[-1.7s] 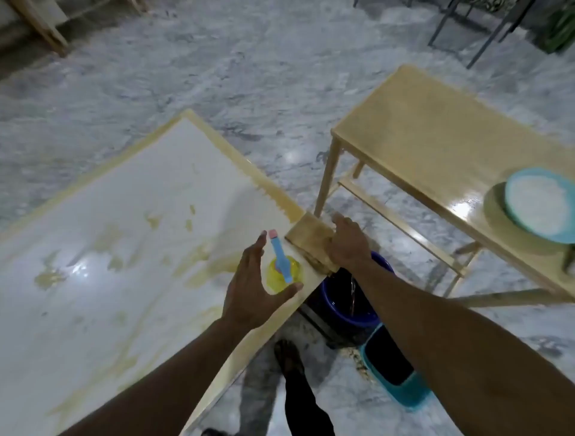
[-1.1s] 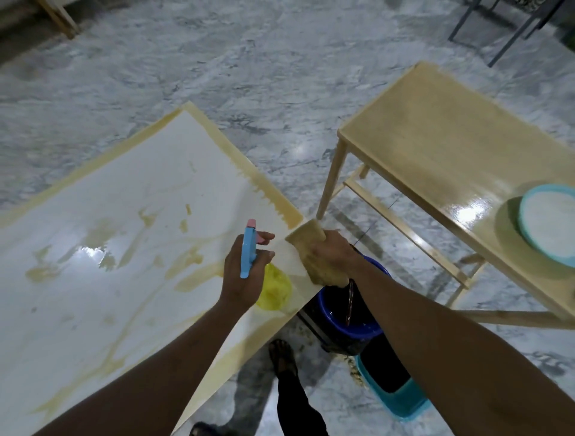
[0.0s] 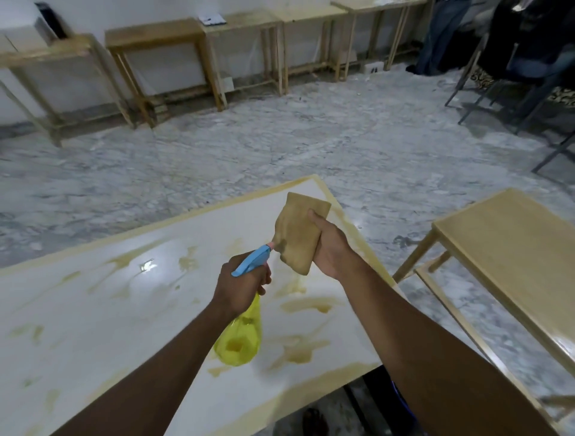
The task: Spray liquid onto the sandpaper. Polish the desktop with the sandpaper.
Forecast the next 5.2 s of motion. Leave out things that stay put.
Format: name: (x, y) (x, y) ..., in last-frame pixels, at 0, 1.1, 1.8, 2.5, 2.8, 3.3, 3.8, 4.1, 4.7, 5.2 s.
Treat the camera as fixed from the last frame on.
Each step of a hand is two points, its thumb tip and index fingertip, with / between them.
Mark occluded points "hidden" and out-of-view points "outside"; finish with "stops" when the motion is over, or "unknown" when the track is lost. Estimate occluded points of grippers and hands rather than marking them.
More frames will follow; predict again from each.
yellow spray bottle with blue trigger head: (243, 319) (227, 292) (266, 232) (277, 248) (278, 273) (290, 324) (290, 358) (280, 345) (263, 276) (258, 263)
brown sheet of sandpaper: (299, 231) (293, 249) (298, 184) (312, 223) (325, 247) (355, 304) (379, 339) (375, 310) (304, 199) (282, 207)
left hand: (262, 270)/(275, 256) (233, 247)/(240, 228) (262, 210)/(271, 202) (278, 225)/(285, 224) (282, 247)/(287, 246) (299, 291)/(305, 278) (303, 322)/(313, 308) (290, 308)/(296, 300) (261, 248)/(268, 242) (252, 240)/(261, 233)
right hand: (309, 212)/(296, 220) (296, 239)/(291, 244) (294, 193)/(287, 182) (304, 237)/(299, 223) (317, 261)/(311, 246) (347, 325)/(339, 302) (376, 352)/(363, 334) (379, 301)/(369, 304) (302, 189)/(300, 196) (273, 220)/(268, 206)

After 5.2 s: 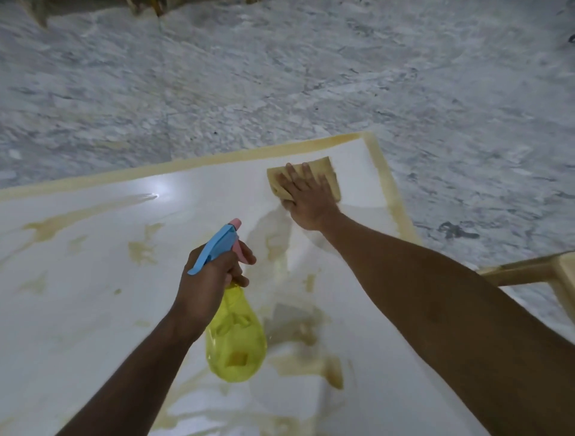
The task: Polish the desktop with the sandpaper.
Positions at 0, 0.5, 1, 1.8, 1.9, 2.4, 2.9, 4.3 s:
yellow spray bottle with blue trigger head: (234, 316) (209, 402) outside outside outside (125, 351) (96, 407) outside
brown sheet of sandpaper: (304, 182) (318, 286) (329, 416) (306, 354) (294, 310) (258, 173) (248, 258) outside
left hand: (232, 264)/(251, 253) (220, 337)/(248, 309) outside outside (107, 435)/(142, 395) (129, 298)/(152, 280) (113, 345)/(126, 347) outside
right hand: (285, 201)/(281, 175) (297, 310)/(293, 276) outside/(299, 397) (322, 335)/(304, 335) (304, 286)/(289, 294) (242, 182)/(243, 162) (225, 285)/(227, 255) outside/(406, 430)

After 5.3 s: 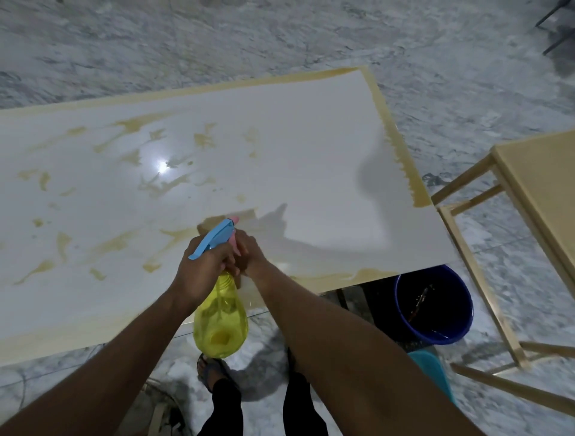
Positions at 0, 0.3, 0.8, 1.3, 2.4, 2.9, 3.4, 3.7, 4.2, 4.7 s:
yellow spray bottle with blue trigger head: (221, 301) (176, 295) (106, 297) (90, 267) (192, 161) (189, 190) (168, 262) (159, 312) (153, 273) (152, 194)
brown sheet of sandpaper: (226, 225) (218, 200) (193, 195) (174, 183) (237, 89) (240, 139) (249, 219) (251, 262) (237, 163) (196, 96)
left hand: (229, 256)/(239, 261) (183, 248)/(194, 247) (125, 232)/(144, 225) (112, 207)/(133, 197) (183, 137)/(195, 128) (181, 160)/(193, 152) (166, 226)/(178, 219) (158, 269)/(174, 253) (147, 227)/(161, 216) (143, 166)/(155, 156)
right hand: (226, 234)/(227, 244) (230, 184)/(218, 195) (201, 175)/(187, 184) (183, 162)/(172, 169) (234, 98)/(225, 85) (238, 154)/(226, 142) (246, 238)/(232, 220) (251, 279)/(235, 263) (240, 153)/(233, 158) (193, 102)/(187, 91)

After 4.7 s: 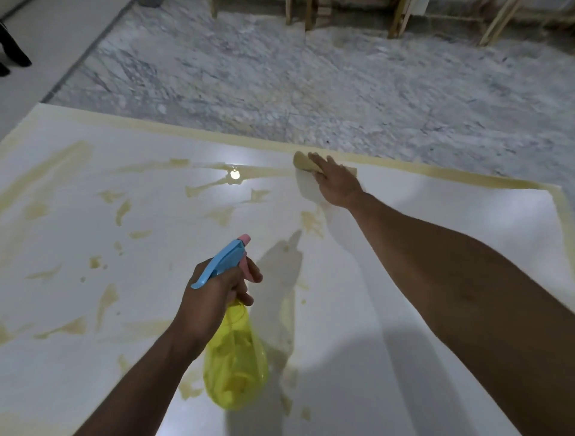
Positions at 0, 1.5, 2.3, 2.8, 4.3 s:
yellow spray bottle with blue trigger head: (234, 336) outside (152, 356) (150, 342) outside
brown sheet of sandpaper: (322, 165) outside (273, 138) (265, 186) outside
left hand: (237, 283)/(257, 268) outside (151, 294)/(171, 282) (144, 294)/(165, 286) outside
right hand: (316, 173)/(312, 156) outside (282, 150)/(280, 137) (257, 201)/(250, 181) (180, 428)/(178, 411)

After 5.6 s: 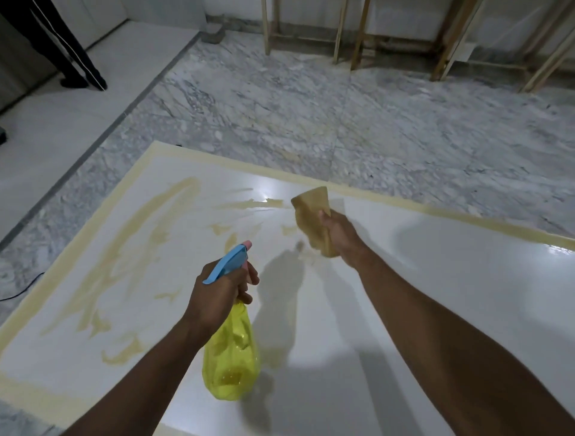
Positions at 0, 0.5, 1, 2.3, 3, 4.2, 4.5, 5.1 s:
yellow spray bottle with blue trigger head: (232, 333) (238, 311) (203, 364) outside (161, 315) outside outside (71, 382)
brown sheet of sandpaper: (314, 219) (317, 203) (294, 265) (256, 337) (276, 192) (167, 397) (137, 407) (221, 207)
left hand: (241, 279)/(255, 260) (239, 270)/(255, 267) (206, 311)/(224, 306) outside (165, 268)/(179, 255) outside outside (77, 319)/(96, 312)
right hand: (318, 211)/(310, 213) (306, 214)/(302, 198) (284, 283)/(276, 259) (264, 324)/(252, 327) (265, 200)/(265, 184) (149, 430)/(153, 382) (142, 421)/(145, 398) (219, 202)/(224, 205)

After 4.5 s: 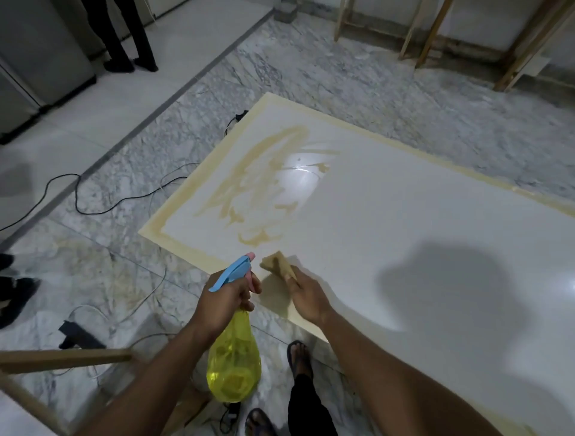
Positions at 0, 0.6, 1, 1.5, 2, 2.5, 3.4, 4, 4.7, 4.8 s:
yellow spray bottle with blue trigger head: (234, 341) (259, 228) (270, 194) (237, 219) (198, 288) (215, 312) (265, 251) (247, 162) (221, 190) (213, 201)
brown sheet of sandpaper: (280, 267) (342, 145) (344, 143) (304, 195) (273, 248) (281, 228) (310, 186) (327, 103) (283, 173) (275, 185)
left hand: (241, 290)/(250, 279) (261, 191)/(267, 192) (271, 168)/(278, 173) (239, 188)/(252, 185) (206, 247)/(216, 245) (234, 260)/(248, 235) (276, 202)/(284, 188) (256, 133)/(263, 119) (224, 161)/(232, 162) (216, 170)/(226, 173)
right hand: (288, 274)/(282, 265) (345, 139)/(342, 145) (334, 150)/(335, 138) (296, 210)/(294, 191) (263, 260)/(255, 246) (292, 215)/(279, 221) (320, 171)/(308, 178) (328, 110)/(328, 114) (272, 184)/(271, 171) (264, 197)/(261, 184)

